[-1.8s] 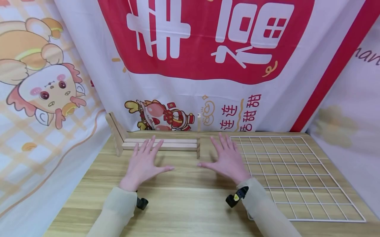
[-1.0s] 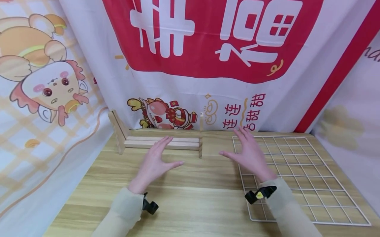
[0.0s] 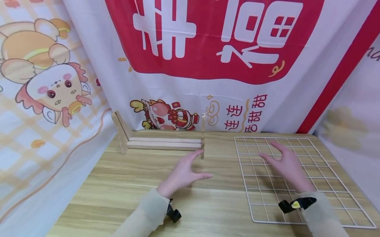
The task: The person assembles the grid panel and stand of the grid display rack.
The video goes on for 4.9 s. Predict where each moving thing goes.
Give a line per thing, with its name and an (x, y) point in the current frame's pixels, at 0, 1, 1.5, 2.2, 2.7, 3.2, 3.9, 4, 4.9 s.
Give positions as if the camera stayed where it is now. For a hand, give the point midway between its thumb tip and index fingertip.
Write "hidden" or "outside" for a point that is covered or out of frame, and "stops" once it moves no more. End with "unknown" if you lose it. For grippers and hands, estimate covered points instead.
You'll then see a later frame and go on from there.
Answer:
white wire grid panel: (289, 171) (289, 171) (289, 171) (288, 171) (284, 171) (280, 170) (275, 170) (274, 169) (274, 162)
left hand: (205, 161) (231, 174) (239, 180) (240, 181) (236, 177) (232, 176) (226, 173) (226, 172) (222, 165)
right hand: (262, 146) (310, 157) (325, 163) (325, 167) (321, 168) (316, 169) (315, 169) (316, 170) (320, 166)

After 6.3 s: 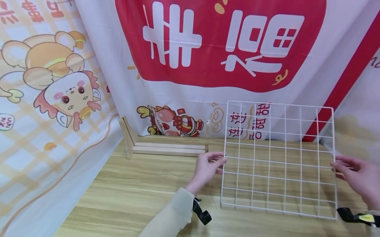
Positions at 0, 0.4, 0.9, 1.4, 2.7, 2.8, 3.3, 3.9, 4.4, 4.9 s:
right hand: (329, 160) (330, 158) (334, 155) (334, 154) (345, 146) (353, 141) (345, 131) (317, 136) (298, 136) (292, 135)

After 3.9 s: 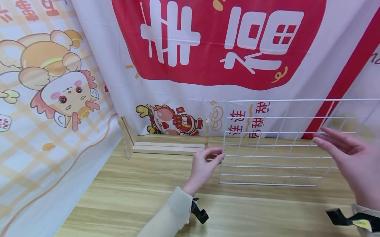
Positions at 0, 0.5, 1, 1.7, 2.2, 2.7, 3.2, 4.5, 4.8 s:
white wire grid panel: (281, 151) (281, 151) (282, 152) (282, 152) (282, 152) (284, 155) (287, 157) stops
left hand: (222, 152) (221, 152) (221, 152) (222, 153) (216, 153) (184, 153) (149, 145) (120, 138) (119, 130)
right hand: (318, 134) (298, 134) (292, 133) (292, 133) (292, 134) (295, 136) (298, 139) stops

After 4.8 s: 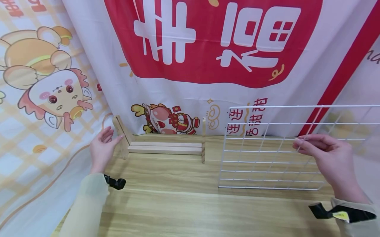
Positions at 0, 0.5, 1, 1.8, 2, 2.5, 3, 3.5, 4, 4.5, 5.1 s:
white wire grid panel: (284, 157) (284, 156) (284, 156) (284, 155) (284, 155) (283, 154) (283, 154) (283, 155) (281, 156) (279, 154) (262, 135)
wooden rack stand: (165, 148) (165, 148) (165, 148) (177, 152) (180, 153) (195, 158) (205, 162) (214, 166) (223, 171) stops
left hand: (113, 130) (116, 122) (121, 121) (125, 125) (129, 127) (143, 129) (155, 133) (164, 137) (172, 141) stops
right hand: (296, 139) (296, 139) (296, 139) (296, 138) (295, 138) (295, 138) (294, 137) (291, 137) (289, 137) (286, 131) (268, 111)

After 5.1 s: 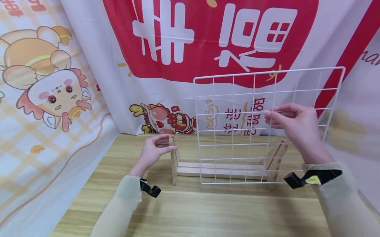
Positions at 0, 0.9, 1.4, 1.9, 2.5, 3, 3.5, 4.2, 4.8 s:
white wire grid panel: (259, 134) (247, 111) (242, 101) (237, 95) (232, 90) (230, 84) (227, 83) (227, 84) (230, 86)
right hand: (265, 110) (250, 84) (245, 73) (239, 67) (234, 61) (232, 54) (231, 52) (231, 52) (234, 54)

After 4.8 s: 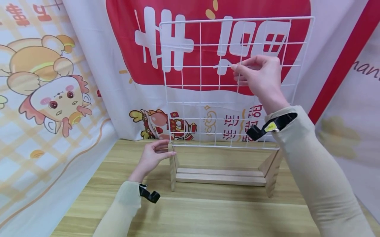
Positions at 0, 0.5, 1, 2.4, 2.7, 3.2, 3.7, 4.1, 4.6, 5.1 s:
white wire grid panel: (227, 93) (228, 97) (229, 100) (225, 119) (224, 122) (225, 127) stops
left hand: (170, 147) (170, 147) (170, 147) (169, 147) (168, 146) (160, 121) (165, 116) stops
right hand: (232, 63) (233, 67) (235, 70) (230, 93) (230, 97) (230, 103) (230, 105) (231, 106) (259, 111) (290, 116)

